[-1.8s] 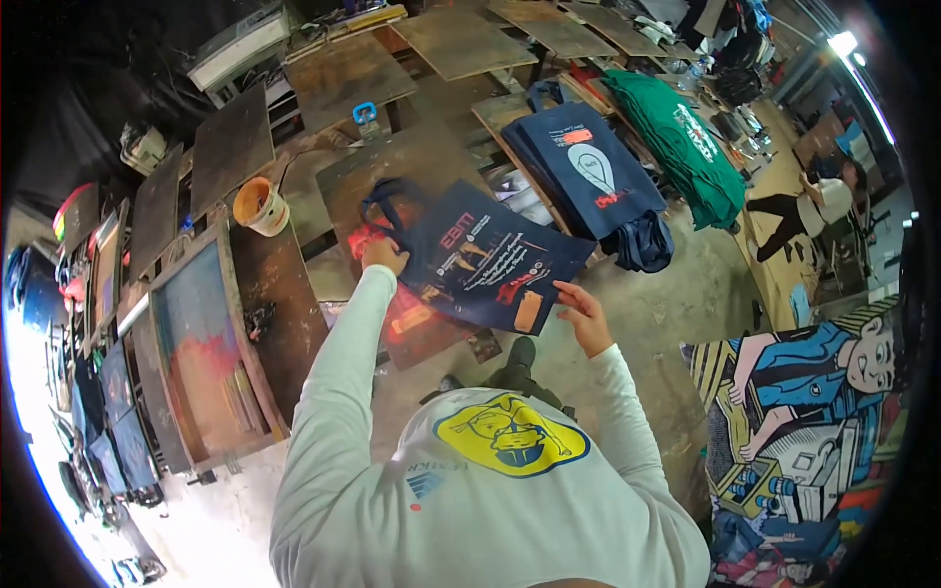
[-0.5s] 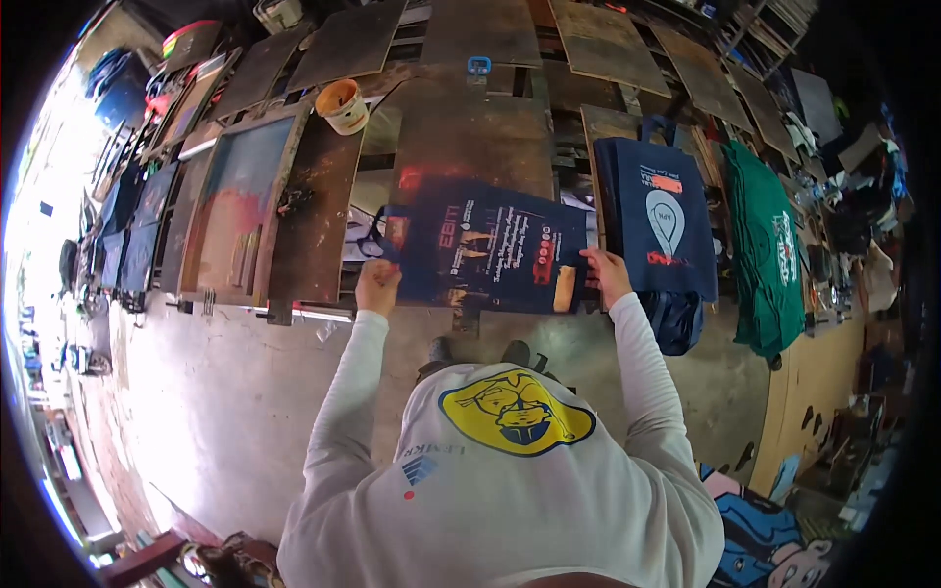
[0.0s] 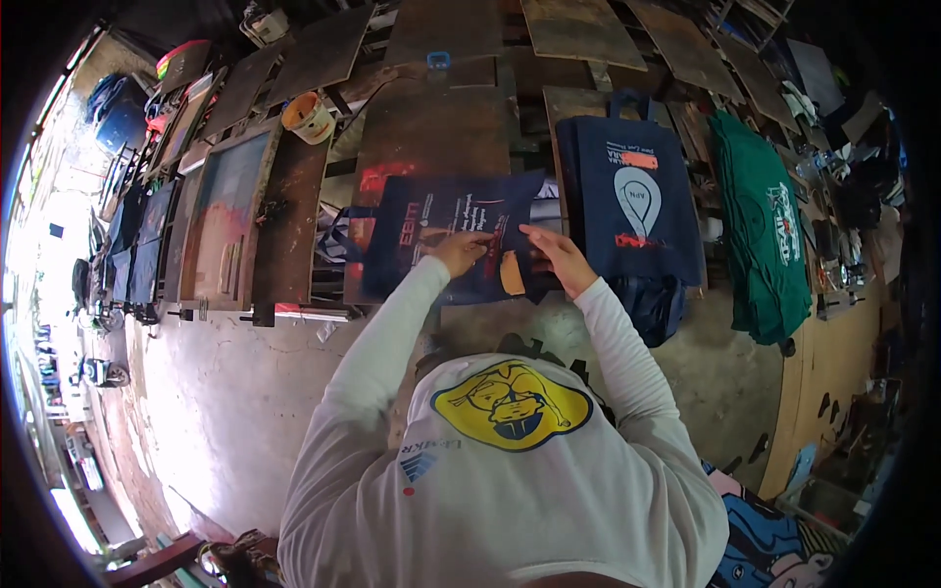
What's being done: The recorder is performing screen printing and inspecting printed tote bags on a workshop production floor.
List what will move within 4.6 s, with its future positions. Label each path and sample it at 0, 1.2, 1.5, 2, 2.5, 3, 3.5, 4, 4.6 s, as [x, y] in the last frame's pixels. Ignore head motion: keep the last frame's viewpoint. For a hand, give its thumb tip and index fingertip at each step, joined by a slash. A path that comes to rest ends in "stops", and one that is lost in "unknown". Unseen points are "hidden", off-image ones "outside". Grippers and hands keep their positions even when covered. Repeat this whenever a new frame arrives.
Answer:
navy printed tote bag: [448, 238] [428, 268] [392, 302] [381, 330] [406, 363] [506, 395] [564, 381] [513, 351] [499, 400]
left hand: [486, 252]/[490, 239] [339, 302]/[343, 305] [341, 322]/[363, 328] [307, 290]/[315, 289] [310, 287]/[321, 275] [366, 311]/[411, 297] [446, 324]/[465, 313] [568, 387]/[566, 369] [489, 416]/[503, 387]
right hand: [534, 235]/[521, 232] [510, 266]/[472, 262] [460, 313]/[410, 285] [528, 399]/[498, 354] [589, 461]/[550, 396] [686, 443]/[639, 403] [715, 398]/[685, 374] [621, 426]/[621, 395] [517, 369]/[519, 356]

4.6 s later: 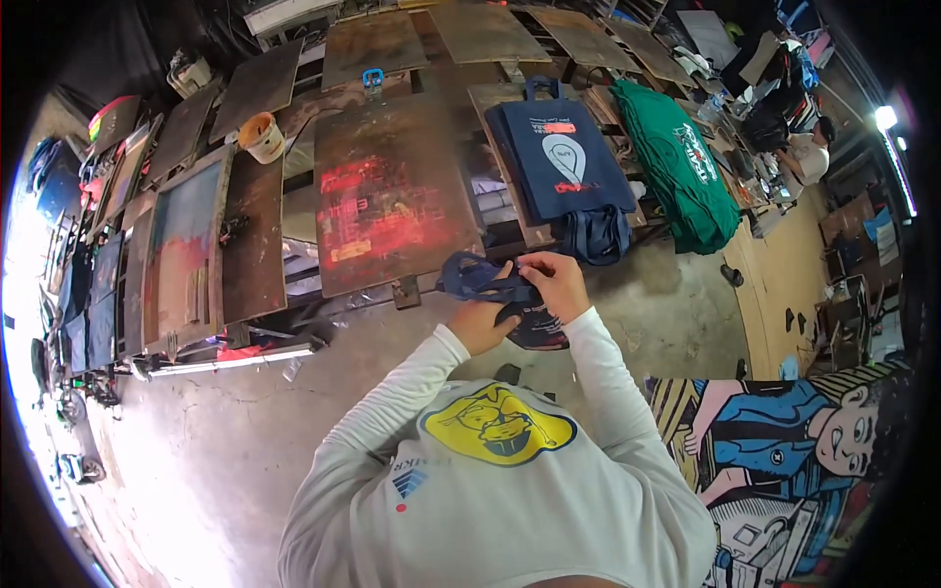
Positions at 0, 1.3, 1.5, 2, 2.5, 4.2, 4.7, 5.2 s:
navy printed tote bag: [518, 306] [520, 322] [523, 294] [598, 297] [558, 292] [193, 527] [167, 515] [134, 515]
left hand: [513, 323]/[517, 293] [478, 266]/[484, 259] [515, 284]/[520, 273] [576, 324]/[579, 310] [486, 284]/[505, 264] [236, 573]/[212, 571] [166, 504]/[164, 511] [133, 505]/[132, 505]
right hand: [524, 271]/[522, 261] [580, 322]/[569, 320] [615, 319]/[616, 305] [625, 305]/[617, 288] [643, 302]/[642, 303] [164, 454]/[135, 428] [150, 480]/[144, 477] [135, 508]/[126, 500]

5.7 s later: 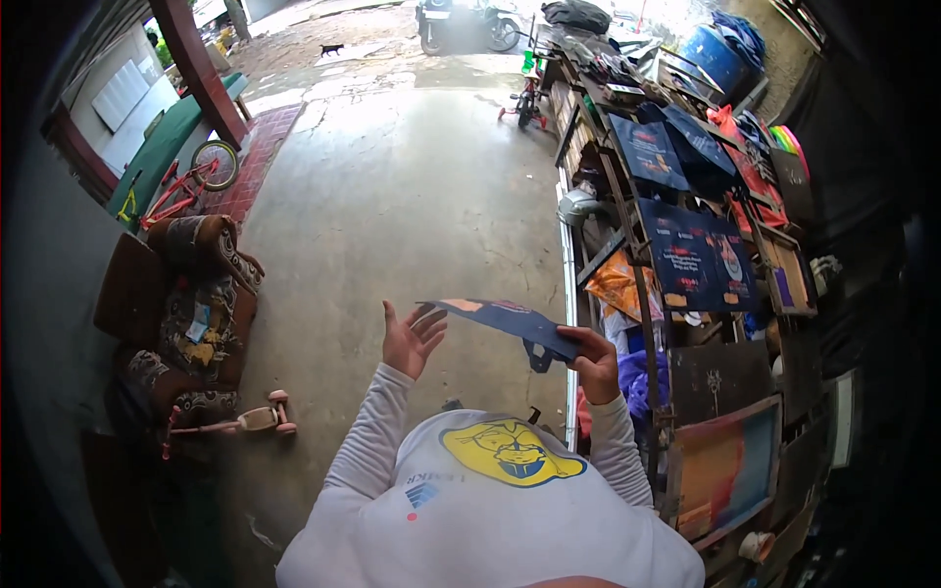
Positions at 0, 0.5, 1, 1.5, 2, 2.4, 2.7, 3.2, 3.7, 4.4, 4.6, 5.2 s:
navy printed tote bag: [507, 320] [543, 272] [564, 171] [573, 113] [580, 91] [607, 95] [644, 109] [704, 174] [696, 202] [681, 200] stops
left hand: [385, 301]/[429, 304] [455, 257]/[468, 266] [549, 154]/[555, 157] [581, 123]/[580, 128] [570, 98]/[570, 100] [578, 102]/[585, 111] [604, 77]/[620, 95] [667, 137]/[675, 133] [658, 169]/[660, 166] [683, 119]/[678, 118] [722, 151]/[721, 154] [646, 163]/[647, 159]
right hand: [575, 365]/[562, 328] [608, 292]/[592, 267] [633, 192]/[645, 168] [611, 130]/[595, 132] [601, 96]/[595, 96] [640, 87]/[639, 86] [693, 137]/[692, 135] [747, 225]/[744, 219] [712, 259]/[706, 257] [693, 245]/[689, 245] [690, 245]/[686, 250] [682, 258]/[679, 261]

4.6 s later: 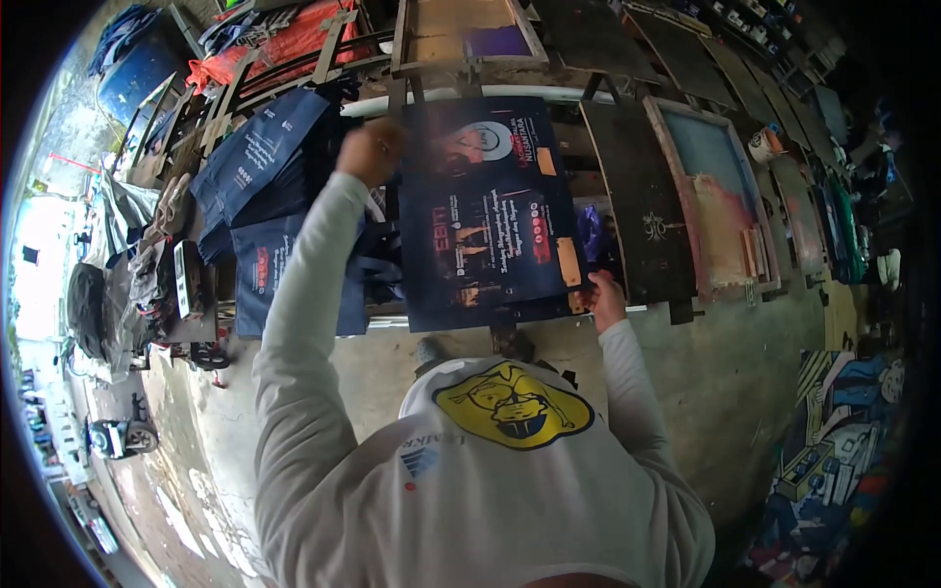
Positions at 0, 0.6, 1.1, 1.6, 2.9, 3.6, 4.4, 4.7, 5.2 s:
navy printed tote bag: [493, 243] [493, 243] [500, 248] [498, 257] [485, 256] [491, 264] [487, 261] [491, 259] [494, 248]
left hand: [401, 136]/[400, 137] [416, 302]/[407, 299] [414, 302]/[408, 300] [417, 318]/[410, 312] [422, 329]/[420, 326] [447, 339]/[448, 327] [464, 315]/[457, 295] [461, 315]/[456, 293] [471, 272]/[466, 249]
right hand: [592, 275]/[591, 275] [590, 275]/[589, 276] [590, 278]/[589, 279] [592, 290]/[591, 288] [579, 292]/[583, 289] [562, 316]/[563, 308] [522, 304]/[517, 284] [522, 292]/[521, 261] [541, 260]/[543, 207]

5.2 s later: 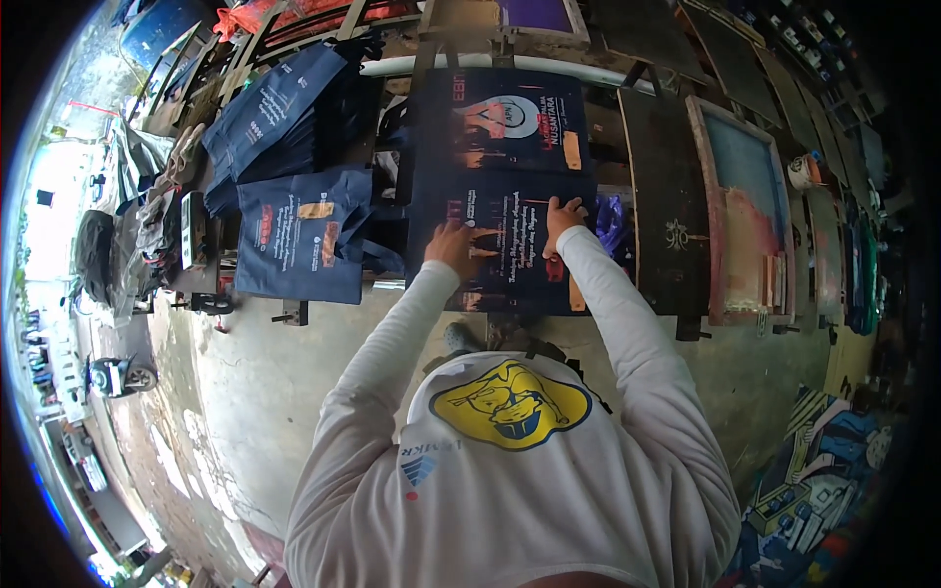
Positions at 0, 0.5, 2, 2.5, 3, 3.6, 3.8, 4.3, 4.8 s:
navy printed tote bag: [500, 238] [513, 226] [496, 244] [478, 263] [469, 252] [474, 249] [479, 245] [513, 246] [528, 251]
left hand: [471, 261]/[470, 235] [467, 181]/[457, 172] [445, 229]/[438, 207] [414, 315]/[403, 303] [406, 262]/[405, 254] [415, 242]/[409, 228] [445, 223]/[430, 196] [473, 238]/[437, 194] [469, 261]/[457, 227]
right hand: [548, 258]/[559, 202] [556, 249]/[569, 197] [549, 214]/[563, 187] [550, 225]/[564, 197] [504, 269]/[529, 207] [503, 266]/[527, 204] [502, 269]/[527, 207] [551, 242]/[562, 198] [564, 260]/[569, 190]

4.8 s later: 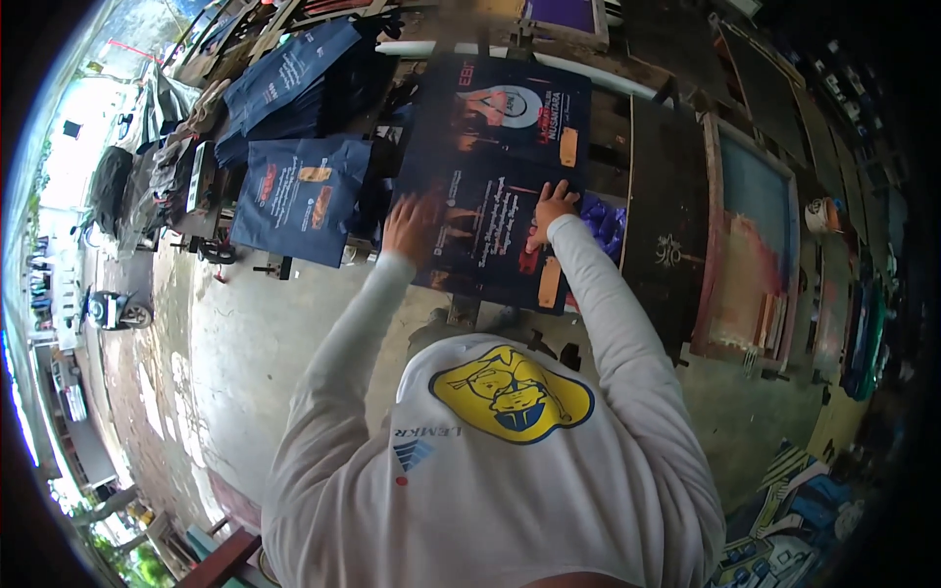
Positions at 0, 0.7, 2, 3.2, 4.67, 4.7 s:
navy printed tote bag: [485, 229] [472, 235] [482, 222] [859, 401] stops
left hand: [434, 234]/[426, 198] [381, 276]/[373, 264] [395, 280]/[391, 272] [638, 505]/[641, 501] [806, 441]/[805, 440] [808, 440]/[807, 439]
right hand: [533, 251]/[551, 182] [527, 256]/[547, 187] [535, 309]/[550, 293] [640, 549]/[655, 537] [801, 460]/[806, 453] [803, 460]/[808, 454]

